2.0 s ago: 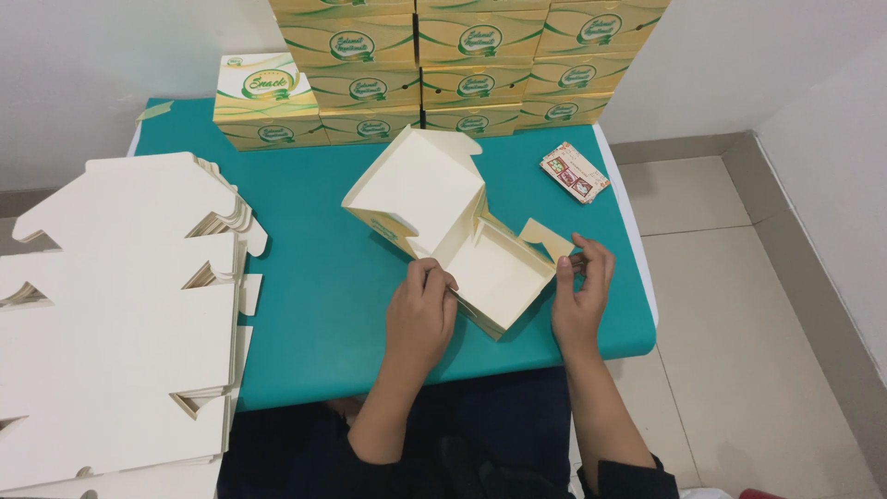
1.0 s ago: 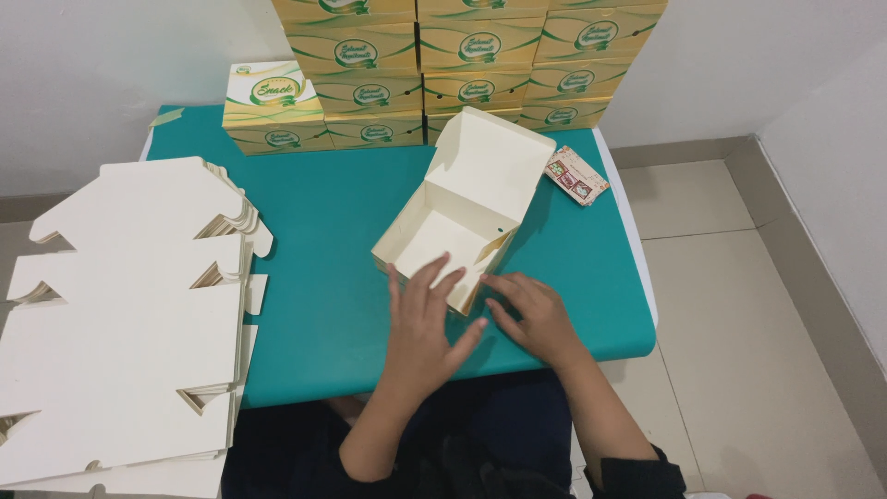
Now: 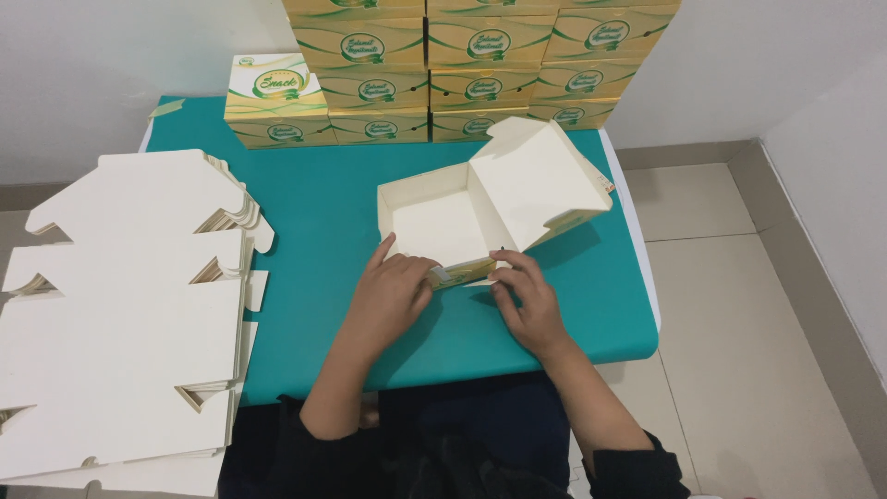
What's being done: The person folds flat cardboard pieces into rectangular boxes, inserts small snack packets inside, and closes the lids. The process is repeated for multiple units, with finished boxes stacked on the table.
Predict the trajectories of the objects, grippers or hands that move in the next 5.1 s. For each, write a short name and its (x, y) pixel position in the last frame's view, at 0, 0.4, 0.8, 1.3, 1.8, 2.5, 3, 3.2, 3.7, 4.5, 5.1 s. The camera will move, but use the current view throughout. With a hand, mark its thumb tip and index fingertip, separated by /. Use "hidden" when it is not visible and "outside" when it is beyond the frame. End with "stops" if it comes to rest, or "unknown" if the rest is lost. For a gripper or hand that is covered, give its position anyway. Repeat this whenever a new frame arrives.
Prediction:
yellow and white snack box: (482, 208) (494, 218) (493, 218) (486, 217) (488, 217) (487, 217) (476, 228) (456, 262) (434, 247) (413, 237) (421, 235)
left hand: (427, 281)/(434, 268) (443, 286)/(451, 274) (452, 285)/(450, 279) (438, 276)/(428, 277) (439, 281)/(431, 275) (451, 283)/(443, 285) (430, 277)/(422, 240) (332, 249)/(358, 236) (379, 251)/(390, 239) (368, 246)/(379, 263) (371, 244)/(376, 234)
right hand: (495, 282)/(490, 277) (487, 278)/(484, 271) (481, 284)/(464, 267) (476, 286)/(464, 269) (477, 286)/(464, 270) (478, 287)/(465, 270) (486, 294)/(492, 288) (513, 293)/(508, 304) (504, 282)/(491, 272) (583, 204)/(583, 191) (596, 186)/(594, 183)

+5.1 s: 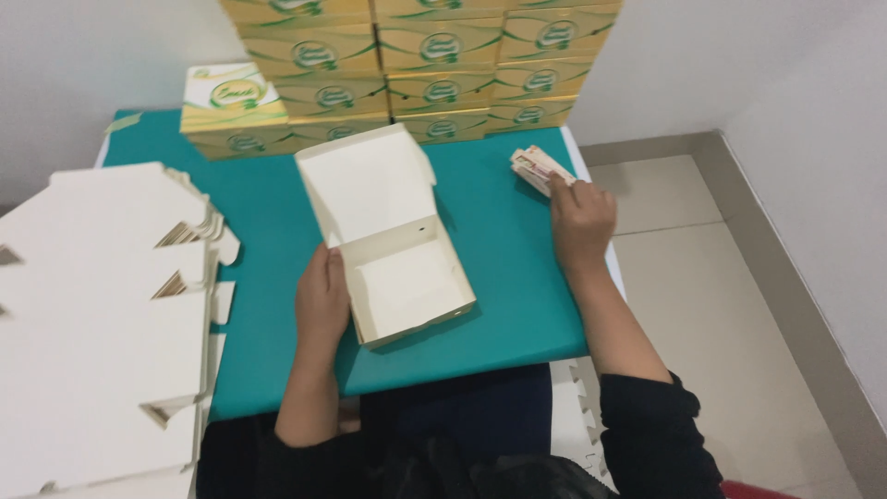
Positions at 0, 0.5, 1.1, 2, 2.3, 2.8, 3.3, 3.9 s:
yellow and white snack box: (385, 238) (395, 239) (394, 240) (432, 267) (433, 277) (433, 278) (428, 265) (427, 259)
small printed snack packet: (546, 169) (376, 282) (376, 312) (376, 312) (376, 312) (376, 312) (376, 312) hidden
left hand: (334, 250)/(340, 240) (337, 248)/(348, 231) (337, 246)/(343, 220) (380, 273)/(362, 217) (378, 281)/(365, 219) (374, 290)/(368, 222) (366, 277)/(367, 220) (381, 298)/(388, 258)
right hand: (556, 182)/(554, 180) (405, 269)/(375, 249) (441, 229)/(433, 232) (480, 264)/(487, 205) (485, 273)/(489, 214) (487, 278)/(490, 220) (480, 269)/(477, 225) (489, 299)/(483, 248)

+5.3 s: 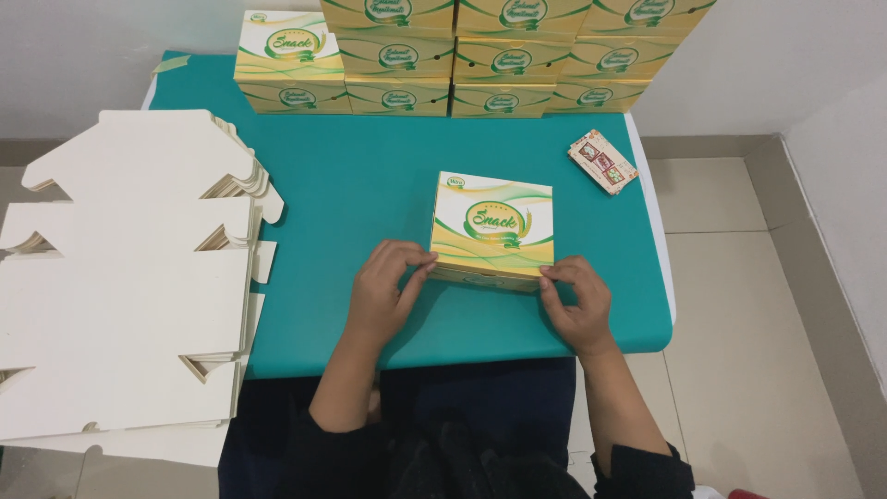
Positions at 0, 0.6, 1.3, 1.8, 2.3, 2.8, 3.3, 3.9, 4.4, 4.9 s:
yellow and white snack box: (492, 230) (492, 230) (493, 229) (491, 230) (227, 88) (259, 27) (262, 12) (261, 25) stops
flat die-cut cardboard box blank: (127, 263) (127, 263) (127, 263) (127, 263) (127, 263) (127, 263) (127, 263) (127, 263) (147, 279) (139, 276)
left hand: (431, 262)/(434, 259) (434, 266)/(432, 265) (436, 263)/(424, 236) (442, 280)/(428, 255) (234, 135)/(179, 128) (259, 89)/(219, 57) (256, 85)/(210, 46) (34, 383)/(11, 336) (24, 437)/outside outside
right hand: (542, 276)/(541, 272) (545, 273)/(541, 271) (555, 265)/(563, 252) (557, 274)/(555, 259) (337, 146)/(338, 104) (325, 94)/(336, 70) (329, 119)/(344, 92) (194, 386)/(163, 334) (223, 426)/(216, 369) (236, 380)/(191, 362)

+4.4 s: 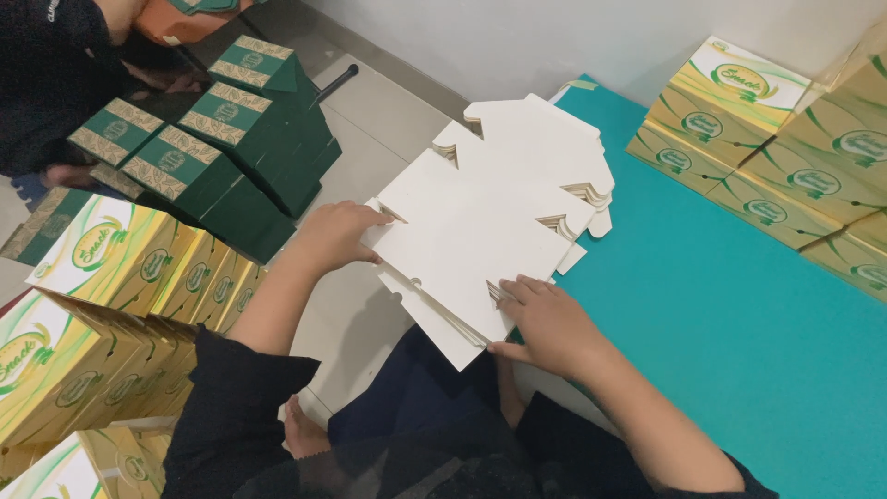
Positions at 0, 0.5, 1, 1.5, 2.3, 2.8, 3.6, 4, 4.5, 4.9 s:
flat die-cut cardboard box blank: (485, 215) (482, 210) (515, 199) (743, 368) (756, 368) (746, 367) (747, 370) (723, 397) (745, 385) (726, 379)
left hand: (380, 261)/(387, 223) (375, 240)/(387, 217) (411, 208)/(424, 198) (619, 410)/(628, 410) (686, 462)/(713, 423) (671, 484)/(697, 423) (688, 487)/(737, 416) (643, 455)/(703, 450) outside/(760, 470) outside/(721, 431)
right hand: (491, 349)/(501, 307) (502, 323)/(488, 289) (578, 281)/(550, 258) outside (696, 460)/(713, 425) (719, 474)/(748, 447) (701, 453)/(746, 422) outside/(722, 471) (821, 422)/(801, 413) (778, 401)/(777, 391)

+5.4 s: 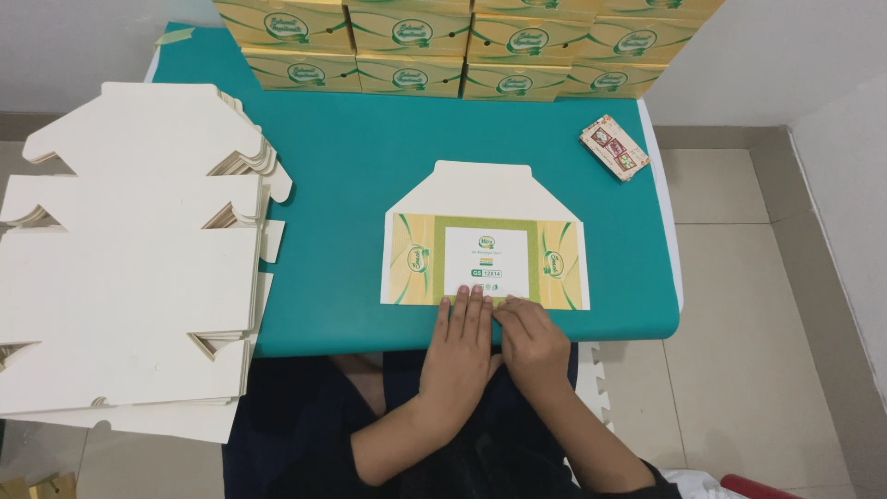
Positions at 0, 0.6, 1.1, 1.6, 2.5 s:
flat die-cut cardboard box blank: (485, 244) (487, 241) (488, 245) (496, 249) (513, 225)
left hand: (504, 354)/(489, 296) (462, 358)/(449, 304) (469, 350)/(449, 309) (425, 303)/(390, 256) (416, 252)/(400, 224)
right hand: (505, 313)/(496, 311) (455, 313)/(453, 304) (536, 323)/(525, 315) (557, 318)/(601, 279) (521, 321)/(538, 283)

